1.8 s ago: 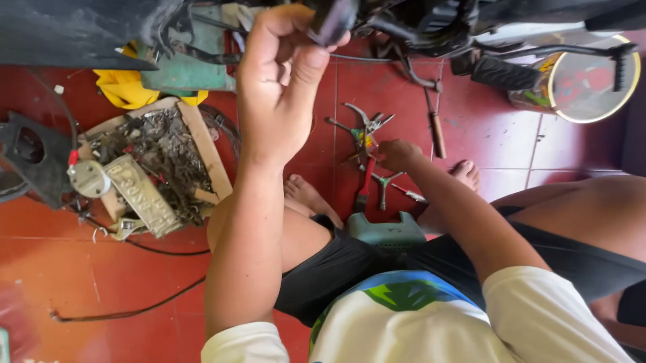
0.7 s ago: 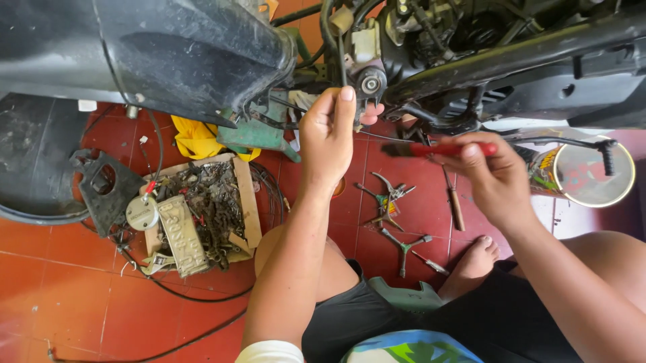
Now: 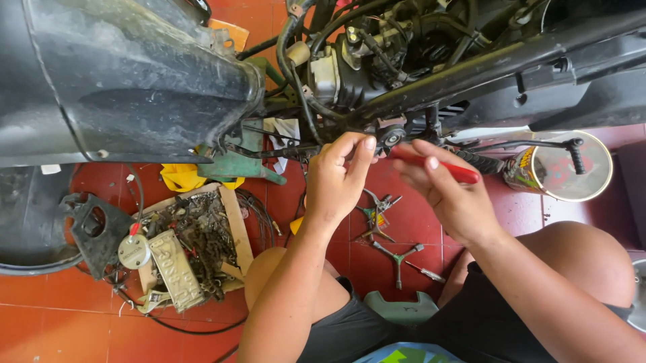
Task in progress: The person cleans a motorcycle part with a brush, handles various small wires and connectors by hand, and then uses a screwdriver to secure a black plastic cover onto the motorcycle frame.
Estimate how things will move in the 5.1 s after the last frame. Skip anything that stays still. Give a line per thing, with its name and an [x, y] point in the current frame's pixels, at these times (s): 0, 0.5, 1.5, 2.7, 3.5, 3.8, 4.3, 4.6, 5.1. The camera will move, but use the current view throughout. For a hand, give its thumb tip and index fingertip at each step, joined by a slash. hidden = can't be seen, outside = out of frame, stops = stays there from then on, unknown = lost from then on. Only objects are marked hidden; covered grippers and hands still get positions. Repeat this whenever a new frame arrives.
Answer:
red-handled paintbrush: [429, 163] [522, 149] [486, 186] [498, 174] [488, 168] [500, 166] [489, 187] [492, 175] [484, 175]
round black switch on a cable: [391, 136] [395, 140] [413, 154] [413, 149] [416, 159] stops
left hand: [368, 141]/[374, 150] [386, 157]/[375, 146] [392, 162]/[401, 147] [392, 160]/[393, 139] [399, 168]/[412, 143] [397, 167]/[408, 140] [397, 168]/[412, 140] [397, 171]/[411, 143] [401, 173]/[411, 140]
right hand: [432, 164]/[417, 143] [540, 136]/[532, 133] [470, 188]/[466, 181] [497, 175]/[485, 168] [444, 165]/[435, 154] [446, 161]/[458, 144] [432, 184]/[440, 172] [439, 179]/[445, 171] [435, 175]/[445, 162]

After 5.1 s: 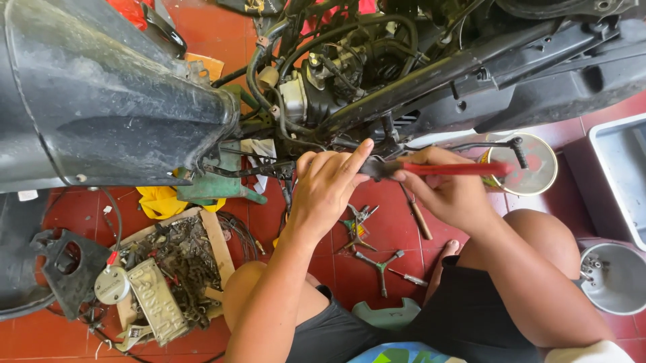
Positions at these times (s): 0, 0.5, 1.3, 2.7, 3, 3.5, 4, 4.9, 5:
red-handled paintbrush: [436, 169] [465, 157] [435, 187] [507, 136] [441, 177] [430, 173] [438, 161] [425, 160] [429, 160]
round black switch on a cable: [376, 164] [337, 150] [358, 160] [361, 152] [310, 136] [359, 153] [368, 136] [355, 122] [356, 121]
left hand: [366, 175]/[369, 144] [332, 155]/[333, 130] [345, 161]/[348, 155] [349, 162]/[347, 141] [289, 148]/[292, 128] [360, 165]/[356, 140] [358, 147]/[366, 134] [344, 135]/[348, 125] [345, 136]/[348, 124]
right hand: [395, 174]/[402, 162] [424, 151]/[428, 144] [406, 170]/[404, 157] [468, 117]/[471, 106] [403, 170]/[404, 156] [395, 174]/[393, 159] [402, 159]/[400, 146] [386, 154]/[387, 149] [405, 156]/[406, 144]

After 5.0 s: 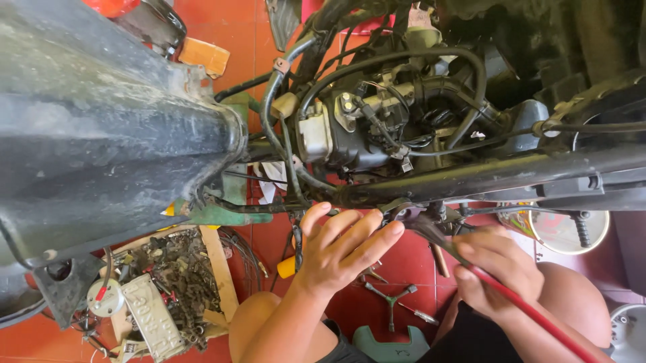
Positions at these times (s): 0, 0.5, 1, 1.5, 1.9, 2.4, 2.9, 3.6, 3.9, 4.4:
red-handled paintbrush: [495, 285] [498, 295] [485, 303] [488, 302] [457, 318] [510, 328] [505, 339] [502, 326] [504, 304] [487, 305]
round black switch on a cable: [402, 212] [401, 219] [405, 224] [406, 224] [408, 225] [421, 247] [420, 269] [424, 305] [443, 337] [334, 243]
left hand: [382, 220]/[394, 224] [379, 223]/[394, 231] [383, 222]/[400, 236] [379, 219]/[398, 232] [386, 226]/[399, 231] [400, 247]/[414, 253] [406, 272]/[412, 257] [413, 312]/[425, 293] [423, 341]/[434, 334] [312, 258]/[312, 220]
right hand: [461, 269]/[462, 250] [436, 274]/[437, 252] [433, 282]/[428, 261] [434, 284]/[426, 261] [419, 316]/[408, 292] [451, 322]/[440, 294] [455, 330]/[446, 312] [458, 317]/[453, 298] [456, 294]/[457, 277] [443, 293]/[442, 276]

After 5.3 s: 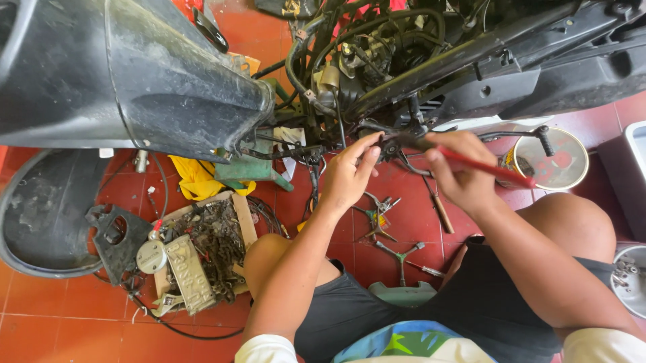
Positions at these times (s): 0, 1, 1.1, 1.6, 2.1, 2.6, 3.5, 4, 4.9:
red-handled paintbrush: [464, 160] [445, 157] [444, 166] [430, 153] [447, 129] [405, 218] [399, 202] stops
round black switch on a cable: [387, 147] [335, 118] [336, 119] [341, 125] [395, 196] hidden hidden [370, 176] [370, 176]
green Y-shaped socket wrench: [401, 257] [401, 257] [401, 257] [401, 257] [401, 257] [401, 257] [401, 257] [405, 261] [409, 213]
left hand: [374, 151]/[380, 134] [331, 131]/[328, 112] [332, 132]/[329, 114] [341, 138]/[335, 115] [390, 203]/[398, 190] [372, 201]/[369, 182] [350, 196]/[347, 173] [356, 194]/[354, 171] [377, 208]/[387, 173]
right hand: [429, 152]/[427, 139] [411, 155]/[411, 138] [407, 161]/[408, 144] [406, 158]/[397, 153] [423, 135]/[414, 141] [405, 219]/[412, 220] [413, 246]/[425, 251] [414, 258]/[413, 249] [428, 205]/[424, 210]

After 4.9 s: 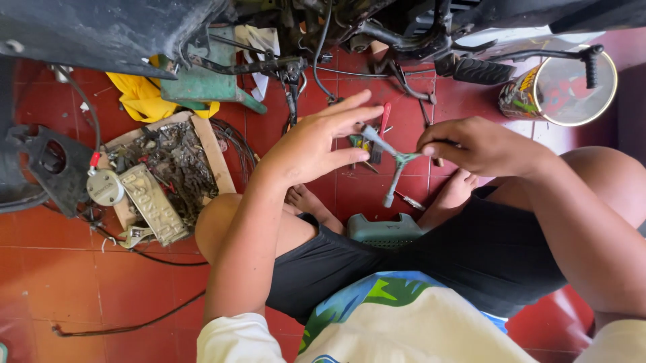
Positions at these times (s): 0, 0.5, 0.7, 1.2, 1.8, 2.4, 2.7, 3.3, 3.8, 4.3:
green Y-shaped socket wrench: [401, 158] [406, 114] [392, 147] [374, 167] [376, 160] stops
rusty three-armed screwdriver: [360, 161] [360, 161] [360, 161] [360, 161] [363, 154] [367, 146] [375, 148] [479, 133] [489, 128] outside
left hand: [363, 157]/[381, 110] [395, 120]/[402, 104] [376, 122]/[386, 96] [358, 114]/[367, 83] [348, 121]/[352, 89] [357, 114]/[364, 77] [362, 116]/[369, 80] [395, 121]/[395, 87] [429, 165]/[433, 123] [579, 86]/[583, 45]
right hand: [425, 151]/[418, 155] [416, 128]/[415, 135] [402, 150]/[401, 150] [370, 158]/[382, 146] [360, 164]/[362, 159] [362, 134]/[361, 134] [365, 154]/[373, 153] [474, 144]/[479, 148] [479, 143]/[469, 141] outside

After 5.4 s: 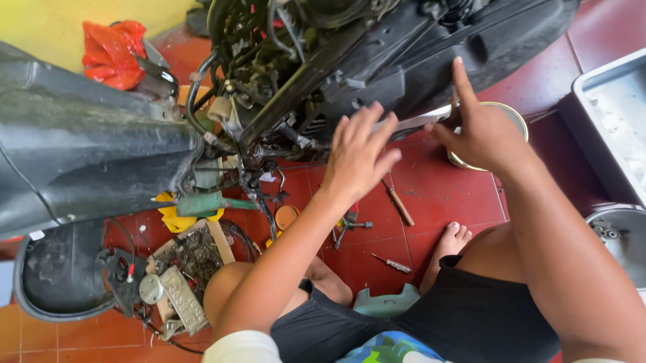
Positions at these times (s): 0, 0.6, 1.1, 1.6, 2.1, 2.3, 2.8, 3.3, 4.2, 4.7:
rusty three-armed screwdriver: [452, 119] [396, 147] [381, 140] [380, 147] [376, 136] [374, 133] [367, 136] [391, 127] [372, 142] [392, 138]
left hand: [398, 153]/[394, 117] [375, 195]/[366, 155] [384, 213]/[377, 205] [331, 159]/[307, 145] [318, 162]/[310, 155] [315, 153]/[307, 143] [320, 160]/[310, 152] [320, 161]/[311, 155] [314, 159]/[307, 148] [316, 164]/[306, 158]
right hand: [431, 127]/[458, 60] [388, 164]/[391, 155] [375, 144]/[375, 143] [373, 150]/[372, 147] [373, 141]/[368, 138] [372, 138]/[366, 137] [362, 139]/[355, 135] [385, 129]/[394, 112] [365, 156]/[367, 154] [393, 119]/[373, 118]

